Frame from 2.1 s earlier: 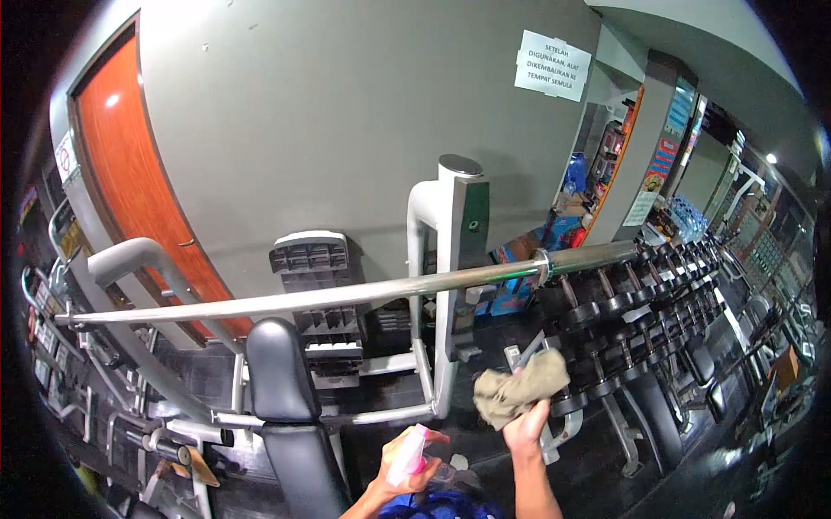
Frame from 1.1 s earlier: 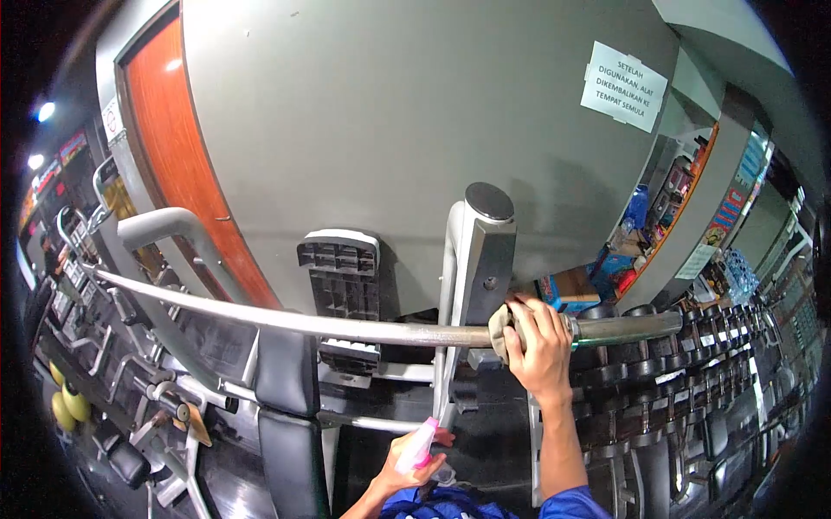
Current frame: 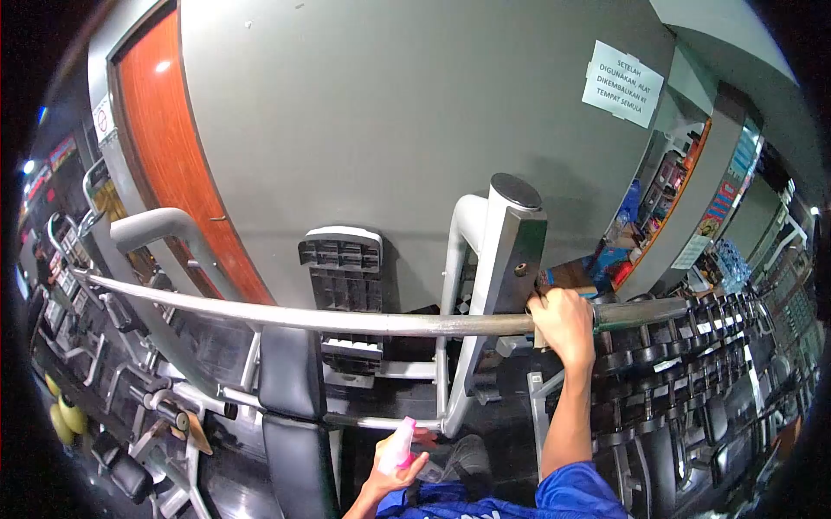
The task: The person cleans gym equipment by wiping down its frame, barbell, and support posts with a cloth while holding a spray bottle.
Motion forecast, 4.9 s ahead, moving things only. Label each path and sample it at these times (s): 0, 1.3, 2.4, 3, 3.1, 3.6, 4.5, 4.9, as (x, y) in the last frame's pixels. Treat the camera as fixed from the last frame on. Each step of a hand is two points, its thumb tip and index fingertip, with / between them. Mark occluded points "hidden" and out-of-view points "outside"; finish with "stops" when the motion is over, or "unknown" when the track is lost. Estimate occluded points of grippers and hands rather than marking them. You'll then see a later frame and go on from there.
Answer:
olive-beige cleaning cloth: (540, 318) (537, 332) (554, 235) (532, 313) (553, 296) (521, 314) (574, 272) (517, 309)
pink-topped spray bottle: (403, 449) (415, 441) (417, 451) (418, 452) (420, 452) (419, 453) (408, 455) (415, 453)
left hand: (428, 453)/(420, 420) (438, 446)/(442, 424) (440, 456)/(443, 433) (441, 458)/(444, 435) (442, 459)/(446, 435) (441, 459)/(445, 433) (431, 460)/(432, 435) (438, 460)/(441, 434)
right hand: (536, 299)/(547, 308) (566, 314)/(553, 307) (554, 262)/(582, 220) (554, 332)/(545, 301) (572, 308)/(569, 275) (545, 334)/(534, 306) (593, 303)/(574, 279) (550, 316)/(520, 304)

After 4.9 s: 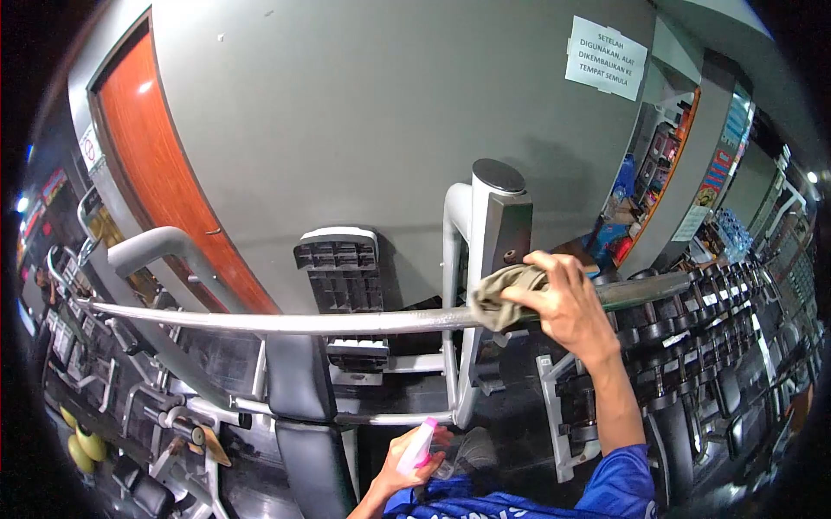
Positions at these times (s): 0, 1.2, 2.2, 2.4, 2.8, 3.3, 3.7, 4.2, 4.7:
olive-beige cleaning cloth: (508, 297) (551, 237) (474, 160) (489, 170) (564, 255) (534, 313) (544, 291) (548, 278) (542, 295)
pink-topped spray bottle: (419, 449) (427, 447) (434, 450) (429, 447) (456, 446) (478, 440) (523, 427) (540, 436) (469, 466)
left hand: (443, 455)/(443, 428) (447, 454)/(450, 429) (459, 458)/(461, 435) (454, 456)/(455, 433) (477, 465)/(478, 429) (500, 453)/(500, 416) (546, 435)/(543, 403) (563, 442)/(557, 415) (492, 476)/(489, 448)
right hand: (543, 301)/(510, 292) (573, 258)/(572, 218) (494, 157)/(482, 144) (513, 169)/(493, 159) (594, 272)/(588, 230) (548, 342)/(548, 312) (549, 284)/(553, 276) (540, 291)/(547, 291) (551, 316)/(549, 296)

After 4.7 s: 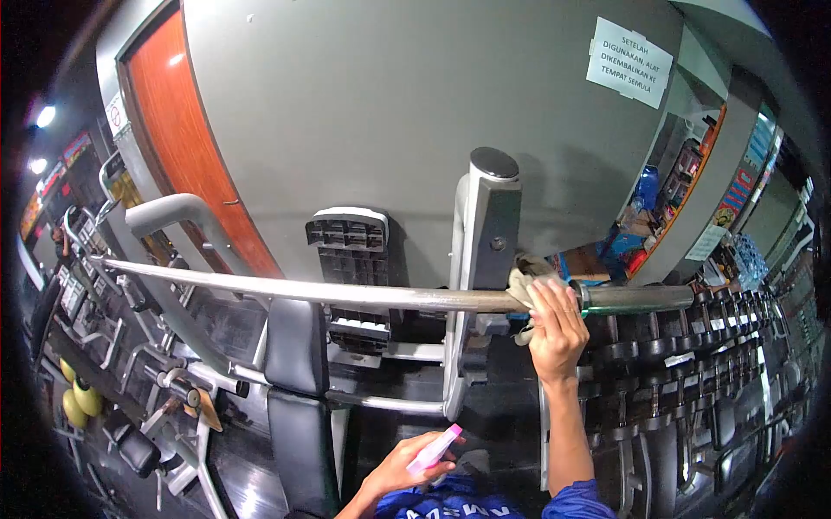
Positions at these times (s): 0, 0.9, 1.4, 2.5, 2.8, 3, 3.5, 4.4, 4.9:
olive-beige cleaning cloth: (527, 287) (466, 357) (468, 365) (455, 365) (500, 383) (504, 369) (477, 408) outside (464, 450)
pink-topped spray bottle: (434, 452) (382, 456) (373, 454) (388, 458) (391, 462) (389, 462) (384, 502) outside outside
left hand: (455, 467)/(457, 437) (401, 470)/(405, 445) (392, 467)/(396, 441) (406, 473)/(409, 447) (409, 478)/(415, 453) (406, 480)/(411, 455) (404, 513)/(407, 492) outside outside/(394, 516)
right hand: (535, 309)/(533, 287) (468, 373)/(464, 355) (485, 360)/(473, 351) (458, 369)/(464, 360) (491, 374)/(502, 366) (504, 364)/(510, 357) (483, 413)/(484, 404) outside (481, 449)/(483, 437)

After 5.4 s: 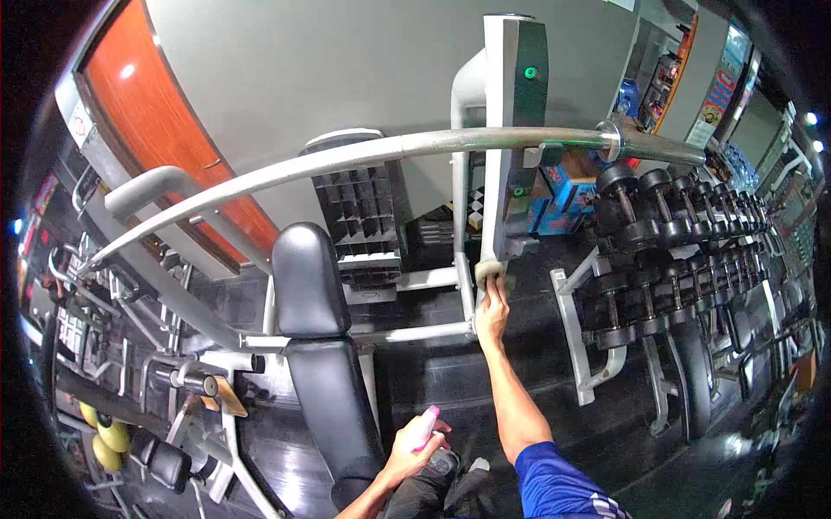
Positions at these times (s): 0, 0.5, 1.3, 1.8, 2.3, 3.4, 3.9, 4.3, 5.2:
olive-beige cleaning cloth: (491, 275) (500, 269) (523, 329) (499, 272) (482, 345) (525, 387) (644, 400) (642, 309) (606, 118)
pink-topped spray bottle: (425, 432) (422, 421) (474, 416) (458, 448) (426, 451) (496, 473) (585, 461) (589, 276) (560, 201)
left hand: (442, 436)/(442, 421) (437, 421)/(435, 403) (492, 413)/(485, 388) (475, 445)/(467, 431) (437, 447)/(431, 437) (514, 471)/(509, 458) (607, 449)/(600, 430) (612, 260)/(606, 263) (577, 190)/(572, 194)
right hand: (488, 295)/(490, 275) (499, 277)/(510, 260) (539, 316)/(531, 311) (498, 284)/(494, 273) (485, 344)/(484, 334) (538, 381)/(534, 371) (674, 375)/(639, 372) (669, 292)/(638, 284) (597, 145)/(604, 121)

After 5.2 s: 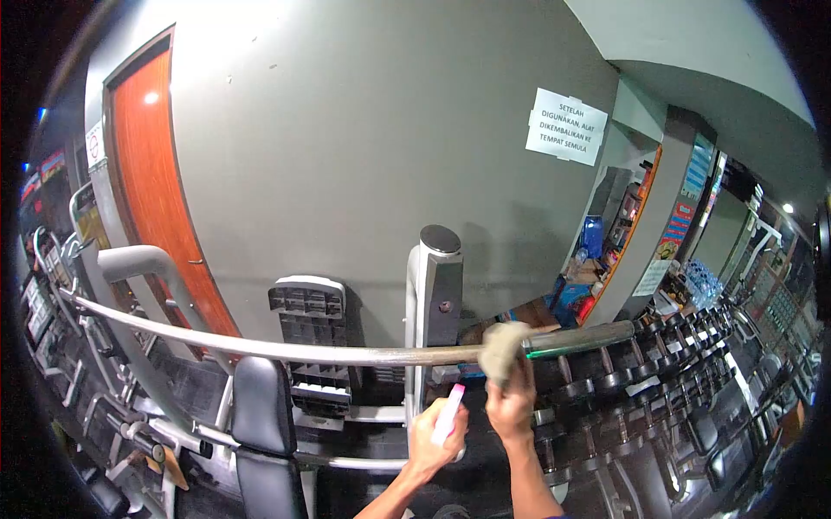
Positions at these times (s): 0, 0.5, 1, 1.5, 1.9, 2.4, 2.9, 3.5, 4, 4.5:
olive-beige cleaning cloth: (503, 350) (469, 339) (506, 316) (486, 386) (537, 331) (557, 358) (540, 333) (537, 346) (549, 375) (569, 327)
pink-topped spray bottle: (448, 418) (435, 452) (426, 475) (426, 478) (433, 477) (441, 477) (464, 468) (491, 455) (499, 457) (502, 462)
left hand: (464, 411)/(461, 412) (454, 450)/(452, 446) (446, 474)/(445, 469) (443, 483)/(446, 457) (452, 477)/(452, 472) (462, 477)/(461, 471) unknown
right hand: (488, 375)/(500, 354) (477, 344)/(479, 331) (507, 335)/(515, 319) (506, 386)/(505, 373) (548, 338)/(547, 339) (586, 351)/(578, 343) (541, 347)/(544, 317) (540, 327)/(536, 324) (569, 370)/(564, 355) (556, 340)/(555, 321)

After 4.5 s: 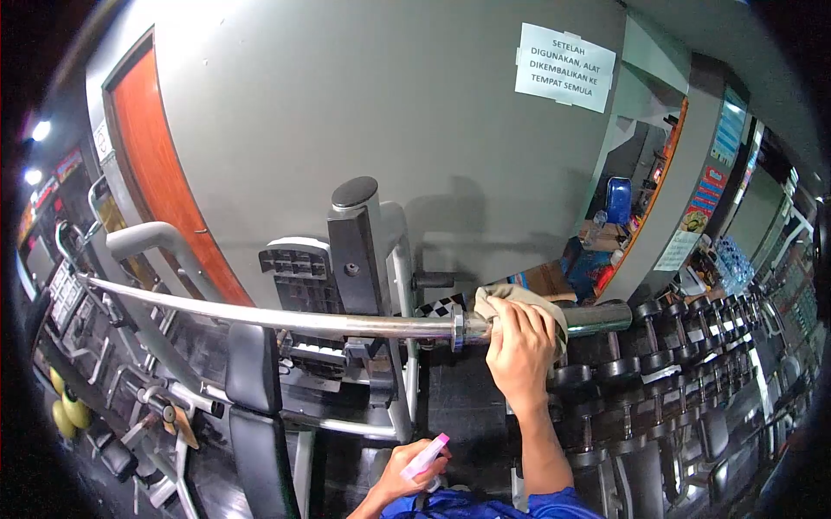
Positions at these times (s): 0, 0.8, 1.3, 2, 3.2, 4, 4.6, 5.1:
olive-beige cleaning cloth: (517, 309) (618, 346) (524, 323) (554, 333) (604, 334) (553, 344) (617, 312) (492, 328)
pink-topped spray bottle: (425, 459) (428, 456) (441, 457) (447, 459) (451, 447) (453, 452) (455, 449) (456, 444)
left hand: (445, 460)/(445, 453) (450, 458)/(451, 453) (462, 458)/(463, 453) (467, 460)/(468, 454) (470, 448)/(470, 444) (472, 452)/(472, 447) (472, 450)/(472, 444) (474, 446)/(473, 441)
right hand: (496, 324)/(495, 298) (646, 356)/(656, 338) (478, 348)/(484, 319) (584, 313)/(587, 302) (595, 335)/(613, 320) (574, 333)/(586, 305) (611, 311)/(627, 294) (494, 350)/(498, 310)

